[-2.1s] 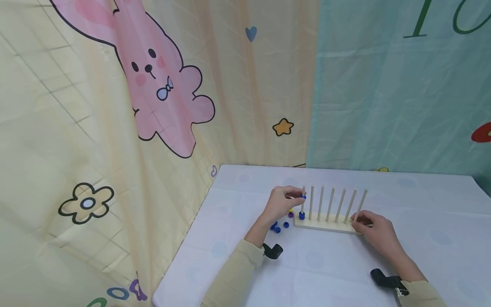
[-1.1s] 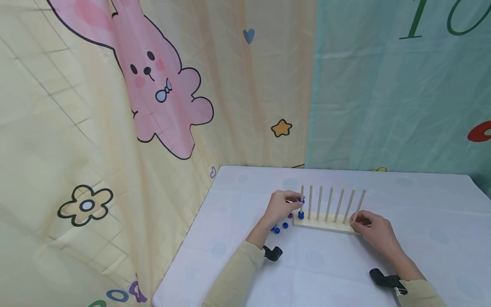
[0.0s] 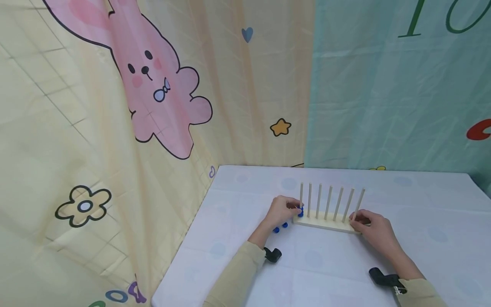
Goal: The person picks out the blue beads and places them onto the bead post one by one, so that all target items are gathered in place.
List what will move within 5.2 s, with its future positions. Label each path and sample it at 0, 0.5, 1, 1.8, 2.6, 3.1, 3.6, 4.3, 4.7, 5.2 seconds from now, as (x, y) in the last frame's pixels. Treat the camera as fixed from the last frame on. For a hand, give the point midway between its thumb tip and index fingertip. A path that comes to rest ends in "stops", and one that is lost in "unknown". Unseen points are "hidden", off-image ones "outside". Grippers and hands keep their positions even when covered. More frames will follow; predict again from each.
blue bead: (285, 225) (285, 225) (285, 225) (285, 225) (286, 224) (286, 222) (287, 213) (288, 205) (289, 198) (292, 191)
left hand: (301, 208) (302, 210) (301, 207) (290, 218) (287, 227) (287, 226) (287, 216) (288, 207) (289, 200) (292, 193)

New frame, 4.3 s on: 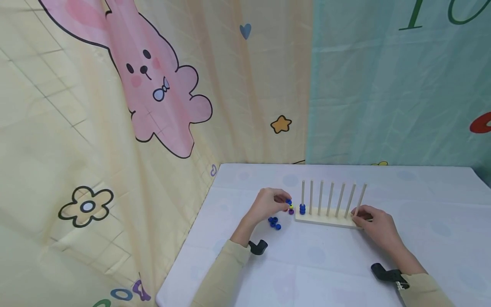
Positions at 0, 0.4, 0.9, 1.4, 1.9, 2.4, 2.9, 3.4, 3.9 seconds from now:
blue bead: (289, 202) (290, 195) (292, 189) (296, 182) (300, 181) (303, 181) stops
left hand: (289, 204) (291, 198) (293, 190) (297, 183) (301, 181) stops

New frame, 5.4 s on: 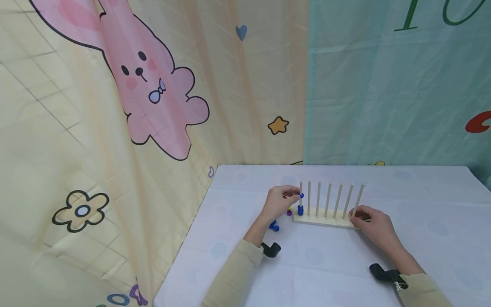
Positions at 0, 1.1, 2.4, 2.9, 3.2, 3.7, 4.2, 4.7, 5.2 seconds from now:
blue bead: (302, 195) (301, 203) stops
left hand: (300, 195) (300, 202) (294, 203) (285, 210) (279, 216) (278, 229) (277, 231) (277, 231) (278, 226)

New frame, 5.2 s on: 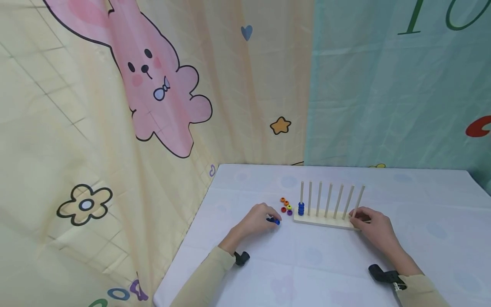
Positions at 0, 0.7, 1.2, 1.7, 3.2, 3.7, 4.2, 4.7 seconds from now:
blue bead: (277, 222) (277, 213) (279, 203) (282, 196) (298, 181) (302, 181) stops
left hand: (278, 225) (277, 215) (279, 204) (283, 196) (300, 182) (302, 181) stops

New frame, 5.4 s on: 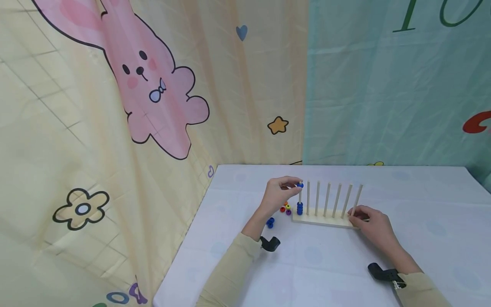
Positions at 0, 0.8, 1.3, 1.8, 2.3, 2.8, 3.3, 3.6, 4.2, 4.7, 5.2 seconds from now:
blue bead: (301, 185) (300, 189) (300, 193) (300, 197) (300, 200) stops
left hand: (301, 186) (301, 189) (300, 193) (300, 197) (300, 200) (296, 201) (297, 201) (292, 200) (280, 209) (273, 215) (273, 219)

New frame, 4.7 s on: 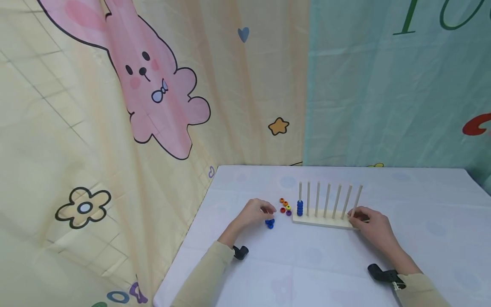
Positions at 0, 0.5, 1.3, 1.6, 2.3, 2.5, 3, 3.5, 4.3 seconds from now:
blue bead: (272, 221) (273, 221) (273, 217) (274, 215) (273, 205) (274, 203) (277, 197) (282, 191) (288, 186)
left hand: (273, 216) (273, 220) (273, 219) (274, 218) (274, 208) (275, 204) (278, 198) (282, 193) (289, 187)

